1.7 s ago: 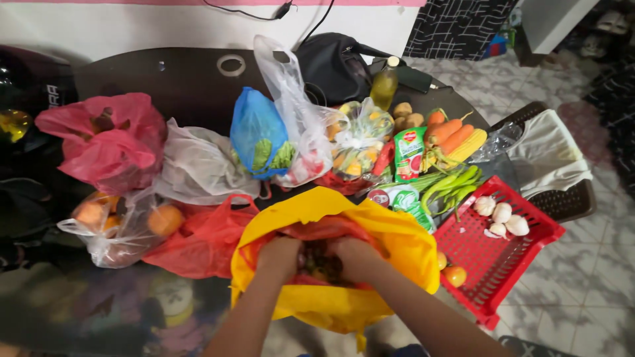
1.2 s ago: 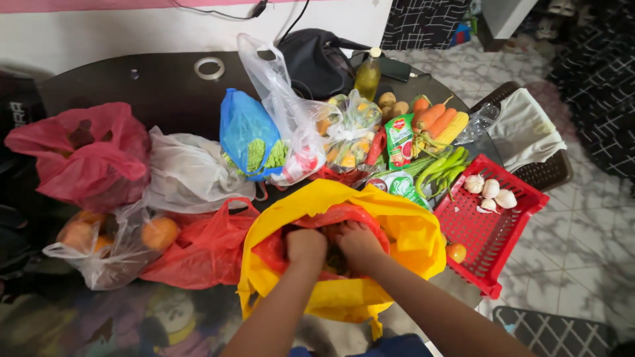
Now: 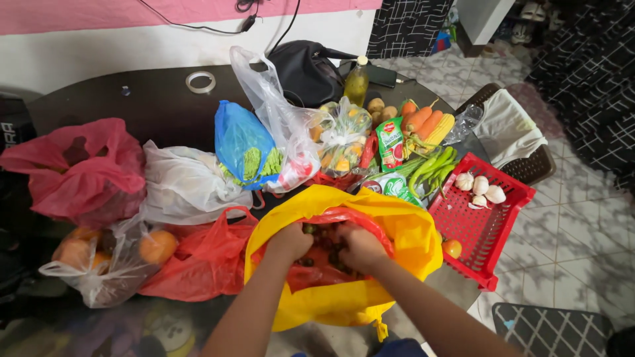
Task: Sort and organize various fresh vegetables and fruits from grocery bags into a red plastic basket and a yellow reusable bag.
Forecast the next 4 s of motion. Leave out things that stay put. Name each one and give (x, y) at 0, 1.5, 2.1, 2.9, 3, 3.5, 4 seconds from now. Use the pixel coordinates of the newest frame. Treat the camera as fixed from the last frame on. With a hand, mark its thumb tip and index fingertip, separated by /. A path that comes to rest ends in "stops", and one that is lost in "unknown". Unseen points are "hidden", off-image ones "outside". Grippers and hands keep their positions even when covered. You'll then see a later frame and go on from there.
handful of small red onions: hidden (340, 233) (353, 224) (407, 209) (419, 204) (486, 185) (510, 198)
left hand: (315, 236)/(312, 221) (306, 256)/(307, 233) (304, 235)/(300, 220) (332, 257)/(336, 243) (334, 260)/(337, 247) (344, 268)/(335, 250) (458, 189)/(454, 198)
right hand: (344, 250)/(337, 240) (336, 223)/(324, 227) (341, 222)/(337, 216) (398, 211)/(379, 204) (412, 206)/(391, 199) (470, 178)/(457, 176) (501, 184)/(482, 189)

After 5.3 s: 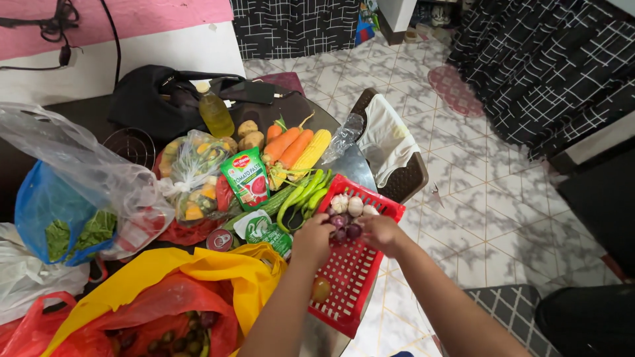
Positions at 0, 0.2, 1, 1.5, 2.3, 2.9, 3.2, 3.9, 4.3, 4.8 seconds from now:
handful of small red onions: hidden hidden hidden hidden hidden (191, 290) (199, 288) (183, 294) (186, 298) (190, 308)
left hand: (324, 239)/(335, 228) (313, 234)/(325, 223) (158, 345)/(180, 331) (170, 348)/(176, 336) (181, 298)/(180, 286) (164, 267)/(184, 262) (177, 286)/(183, 266) (161, 276)/(171, 274) (162, 297)/(175, 294) (153, 332)/(157, 313)
right hand: (362, 234)/(357, 229) (367, 212)/(363, 208) (173, 308)/(167, 310) (203, 319)/(187, 313) (187, 288)/(179, 272) (185, 269)/(186, 272) (193, 267)/(193, 267) (174, 277)/(174, 273) (179, 273)/(175, 269) (180, 280)/(174, 278)

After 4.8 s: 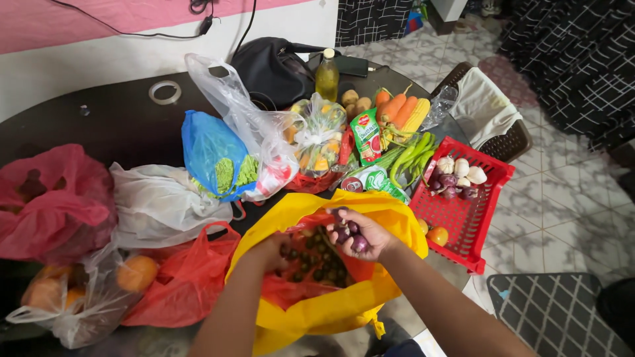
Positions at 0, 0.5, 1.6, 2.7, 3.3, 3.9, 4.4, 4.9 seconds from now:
handful of small red onions: (350, 235) (347, 231) (351, 237) (354, 233) (368, 227) (449, 195) (495, 194) (477, 189)
red plastic bag of mixed produce: (313, 262) (313, 262) (317, 257) (325, 259) (325, 258) (309, 243) stops
left hand: (291, 266)/(290, 252) (298, 228)/(304, 223) (304, 236)/(294, 221) (324, 216)/(318, 210) (313, 226)/(308, 203) (441, 178)/(435, 171) (456, 173)/(456, 170) (469, 187)/(472, 176)
right hand: (344, 211)/(332, 212) (340, 206)/(331, 213) (342, 218)/(341, 218) (346, 214)/(346, 215) (363, 203)/(356, 205) (449, 177)/(436, 182) (499, 175)/(494, 180) (486, 176)/(477, 176)

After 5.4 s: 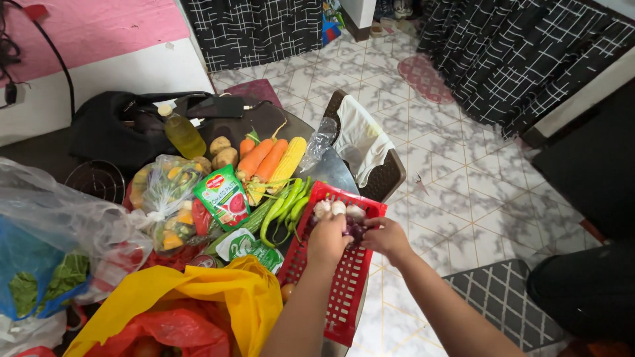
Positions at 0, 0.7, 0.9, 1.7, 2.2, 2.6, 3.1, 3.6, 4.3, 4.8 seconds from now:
handful of small red onions: (356, 231) (361, 226) (356, 227) (353, 229) (342, 226) (352, 231) stops
red plastic bag of mixed produce: (159, 337) (159, 337) (159, 337) (159, 337) (159, 337) (159, 337) (159, 337) (159, 337) outside (170, 356)
left hand: (350, 238)/(341, 220) (353, 242)/(351, 225) (348, 236)/(345, 227) (346, 244)/(338, 220) (331, 234)/(319, 221) (259, 240)/(250, 233) outside/(171, 346) (134, 351)/(133, 334) (148, 354)/(153, 352) outside/(141, 337)
right hand: (364, 238)/(364, 227) (360, 240)/(370, 216) (363, 240)/(362, 221) (359, 239)/(367, 215) (342, 238)/(353, 214) (266, 248)/(265, 232) (190, 352)/(185, 338) outside outside (179, 338)/(176, 338)

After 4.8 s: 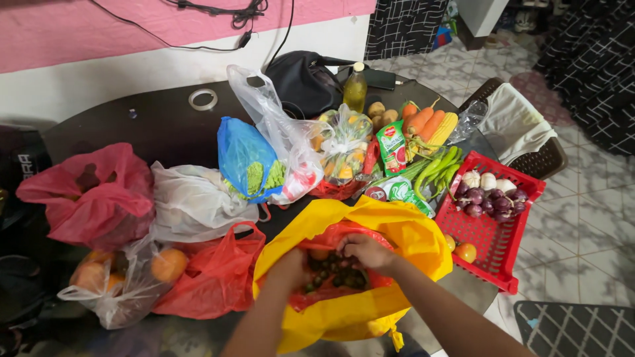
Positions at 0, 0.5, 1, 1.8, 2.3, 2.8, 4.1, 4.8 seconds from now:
red plastic bag of mixed produce: (332, 266) (336, 261) (346, 260) (350, 263) (350, 260) stops
left hand: (311, 265)/(311, 244) (335, 233)/(338, 230) (349, 231)/(354, 226) (356, 244)/(357, 208) (329, 224)/(327, 224) (357, 246)/(368, 228) (350, 232)/(344, 222) (351, 248)/(359, 240)
right hand: (345, 251)/(341, 251) (345, 224)/(342, 227) (373, 249)/(371, 227) (365, 247)/(363, 210) (375, 244)/(368, 227) (377, 245)/(373, 229) (382, 248)/(364, 233) (378, 230)/(378, 225)

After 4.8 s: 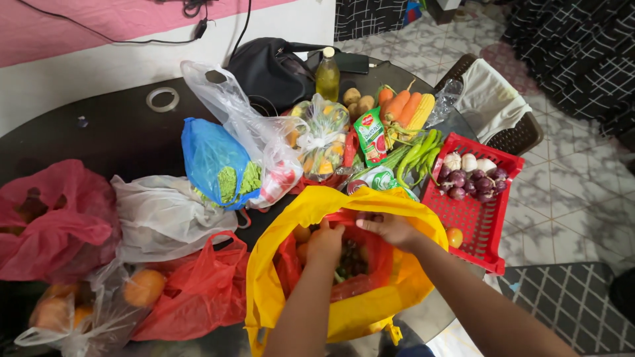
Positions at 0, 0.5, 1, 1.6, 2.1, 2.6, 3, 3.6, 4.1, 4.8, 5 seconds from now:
handful of small red onions: hidden (368, 218) (456, 184) (519, 188) (500, 197) (499, 196) (492, 202) (486, 202) (483, 192) (478, 192) (473, 190)
small red onions: hidden hidden (399, 203) (456, 182) (471, 200) (473, 176) (481, 174) (491, 166) stops
left hand: (334, 244)/(341, 234) (328, 237)/(333, 228) (406, 189)/(412, 189) (455, 168)/(452, 172) (472, 189)/(467, 187) (487, 175)/(471, 167) (481, 177)/(476, 173) (476, 197)/(475, 185) (459, 201)/(472, 189) (463, 202)/(470, 192) (460, 203)/(465, 194)
right hand: (359, 223)/(358, 217) (362, 215)/(355, 216) (464, 173)/(440, 170) (525, 177)/(515, 177) (508, 184)/(490, 187) (511, 181)/(495, 184) (510, 186)/(490, 193) (490, 205)/(502, 204) (473, 231)/(469, 220) (486, 195)/(504, 200) (484, 197)/(492, 199)

